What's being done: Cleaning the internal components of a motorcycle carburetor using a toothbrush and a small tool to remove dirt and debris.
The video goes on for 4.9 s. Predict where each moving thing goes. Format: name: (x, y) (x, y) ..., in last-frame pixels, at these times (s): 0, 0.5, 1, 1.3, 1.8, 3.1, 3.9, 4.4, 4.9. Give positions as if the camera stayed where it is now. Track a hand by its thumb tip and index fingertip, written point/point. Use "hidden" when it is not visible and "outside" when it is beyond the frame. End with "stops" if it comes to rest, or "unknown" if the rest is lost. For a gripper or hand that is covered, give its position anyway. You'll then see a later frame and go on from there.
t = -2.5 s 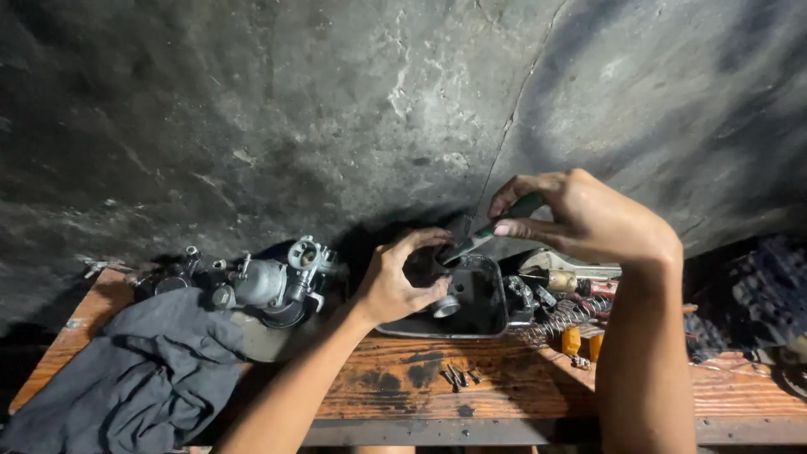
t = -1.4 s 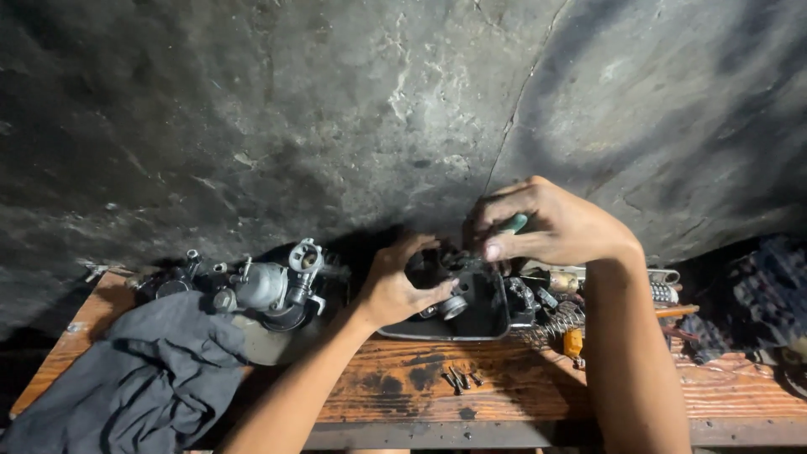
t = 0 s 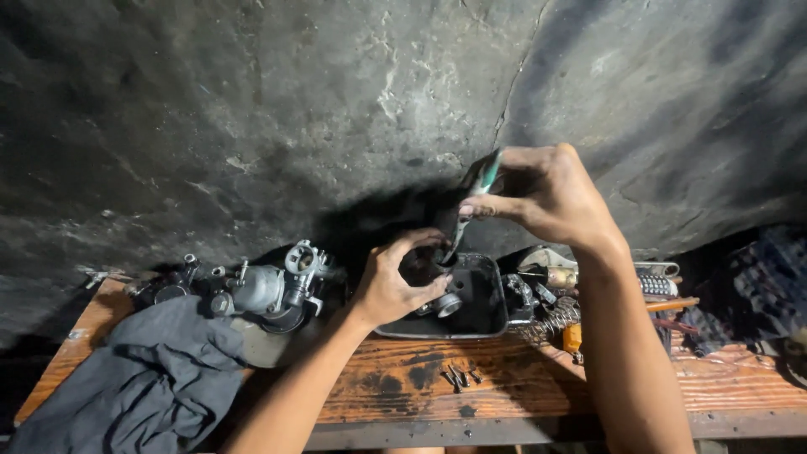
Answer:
green and white toothbrush: (467, 214) (467, 214) (459, 212) (461, 217) (460, 219) (460, 229) stops
right hand: (458, 212)/(474, 201) (454, 213)/(479, 197) (451, 206)/(476, 193) (446, 216)/(472, 205) (454, 223)/(474, 210) (457, 235)/(462, 226) (467, 209)/(449, 219) (479, 190)/(459, 223) (466, 201)/(455, 230)

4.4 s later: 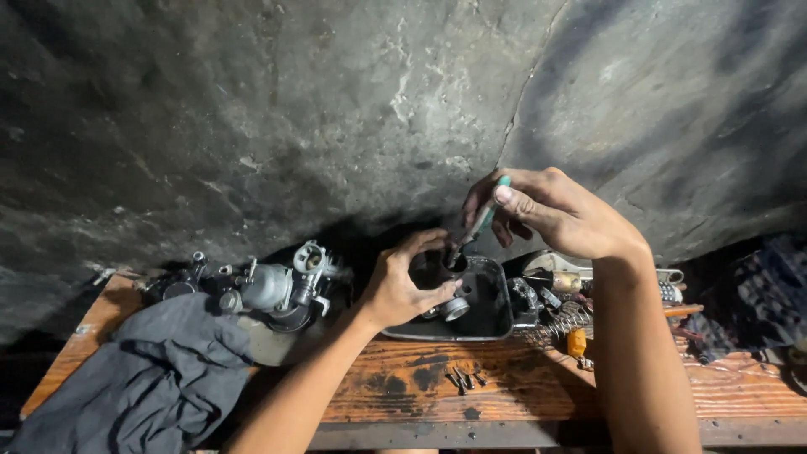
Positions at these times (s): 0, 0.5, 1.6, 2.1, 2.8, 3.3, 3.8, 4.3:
green and white toothbrush: (473, 232) (469, 230) (471, 236) (471, 232) (454, 233) (460, 234) (453, 238) (524, 195)
right hand: (488, 191)/(466, 224) (474, 202)/(462, 230) (468, 232)/(478, 214) (472, 226)/(474, 203) (457, 230)/(446, 189) (464, 230)/(452, 203) (461, 239)/(448, 212) (554, 178)/(580, 130)

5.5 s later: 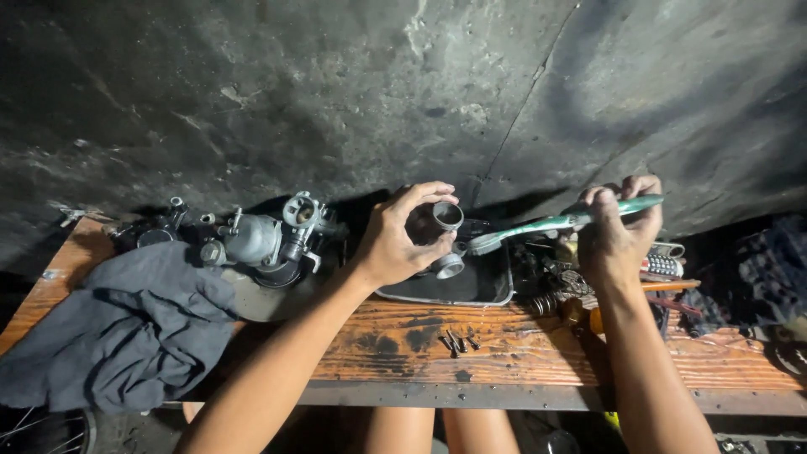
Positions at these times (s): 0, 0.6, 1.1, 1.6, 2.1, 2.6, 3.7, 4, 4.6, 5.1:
green and white toothbrush: (565, 222) (534, 221) (538, 224) (538, 220) (519, 225) (523, 224) (521, 236) (502, 242) (525, 229) (524, 248)
left hand: (456, 236)/(454, 194) (455, 228)/(451, 195) (454, 231)/(452, 195) (454, 230)/(451, 192) (456, 230)/(454, 189) (456, 232)/(454, 191) (453, 228)/(451, 187) (454, 229)/(452, 187) (453, 230)/(451, 189) (448, 219)/(436, 184)
right hand: (598, 185)/(625, 197) (557, 188)/(581, 192) (564, 190)/(587, 194) (560, 186)/(582, 191) (532, 200)/(549, 199) (540, 201)/(555, 195) (546, 205)/(559, 208) (521, 215)/(534, 215) (543, 197)/(556, 203) (535, 243)/(553, 241)

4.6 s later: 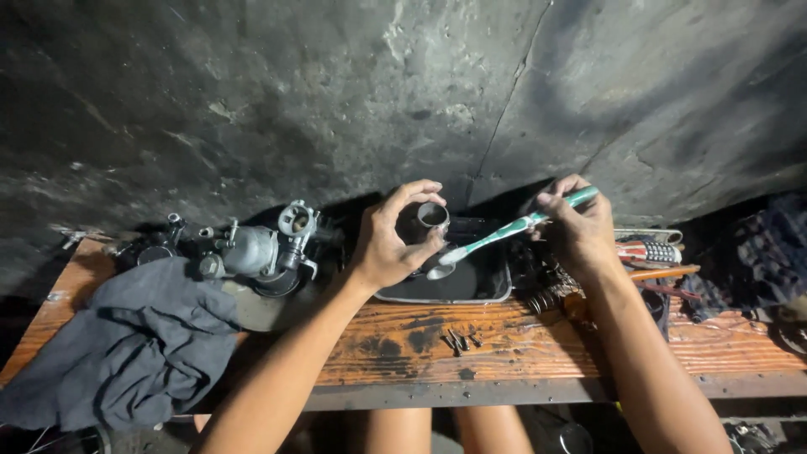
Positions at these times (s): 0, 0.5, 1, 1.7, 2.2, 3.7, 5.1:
green and white toothbrush: (518, 226) (518, 244) (522, 246) (488, 248) (555, 238) (527, 284) (557, 270)
left hand: (445, 230)/(441, 190) (441, 220)/(427, 186) (436, 214)/(422, 186) (429, 212)/(417, 187) (427, 210)/(415, 184) (429, 218)/(423, 191) (429, 220)/(421, 196)
right hand: (535, 193)/(548, 198) (529, 239)/(547, 236) (529, 244)/(548, 245) (500, 254)/(509, 251) (569, 231)/(590, 231) (553, 308)/(553, 299) (575, 271)/(596, 272)

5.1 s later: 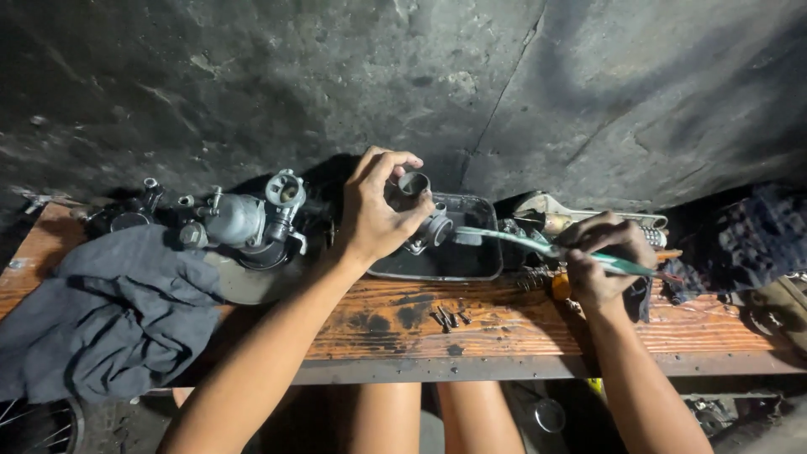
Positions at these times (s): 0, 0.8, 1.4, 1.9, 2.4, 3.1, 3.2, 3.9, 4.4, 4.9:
green and white toothbrush: (550, 250) (549, 256) (523, 241) (509, 234) (518, 250) (511, 254) (518, 249) (517, 256) (508, 263) (513, 253)
left hand: (425, 194)/(418, 168) (428, 195)/(417, 167) (423, 194)/(434, 173) stops
right hand: (568, 251)/(588, 252) (560, 254)/(579, 257) (538, 244)/(550, 249) (526, 251)/(524, 249) (543, 268)/(537, 262) (530, 271)/(530, 269) (537, 263)/(536, 262) (539, 271)/(528, 261) (530, 279)/(524, 273) (537, 273)/(529, 265)

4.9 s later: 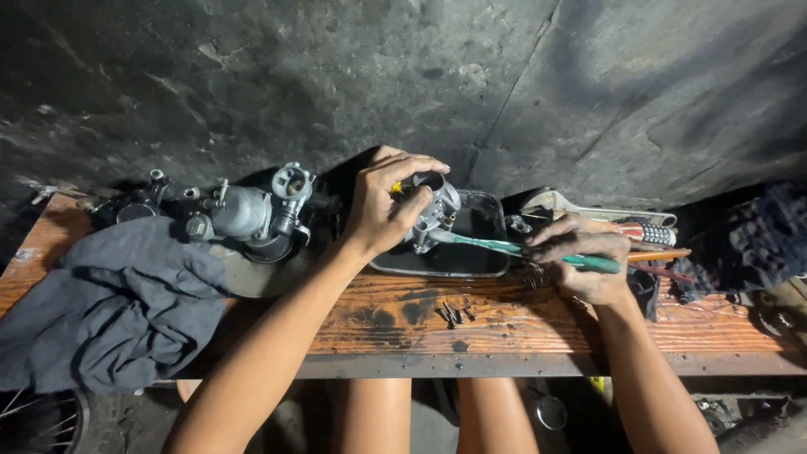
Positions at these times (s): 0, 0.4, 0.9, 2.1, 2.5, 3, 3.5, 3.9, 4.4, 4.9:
green and white toothbrush: (521, 250) (536, 226) (534, 223) (554, 237) (553, 237) (523, 184) (489, 180) (472, 180) (486, 173) (500, 165)
left hand: (429, 190)/(445, 172) (428, 191)/(445, 176) (430, 193)/(447, 174) (423, 191)/(447, 174) (424, 194)/(449, 178) (428, 194)/(458, 185) (430, 190)/(455, 183) (426, 195)/(452, 178) stops
right hand: (545, 271)/(537, 262) (553, 246)/(553, 239) (548, 236)/(549, 233) (591, 258)/(573, 239) (594, 259)/(575, 245) (542, 189)/(563, 140) (519, 171)/(528, 141) (493, 176)/(499, 139) (513, 169)/(518, 131) (527, 164)/(540, 125)

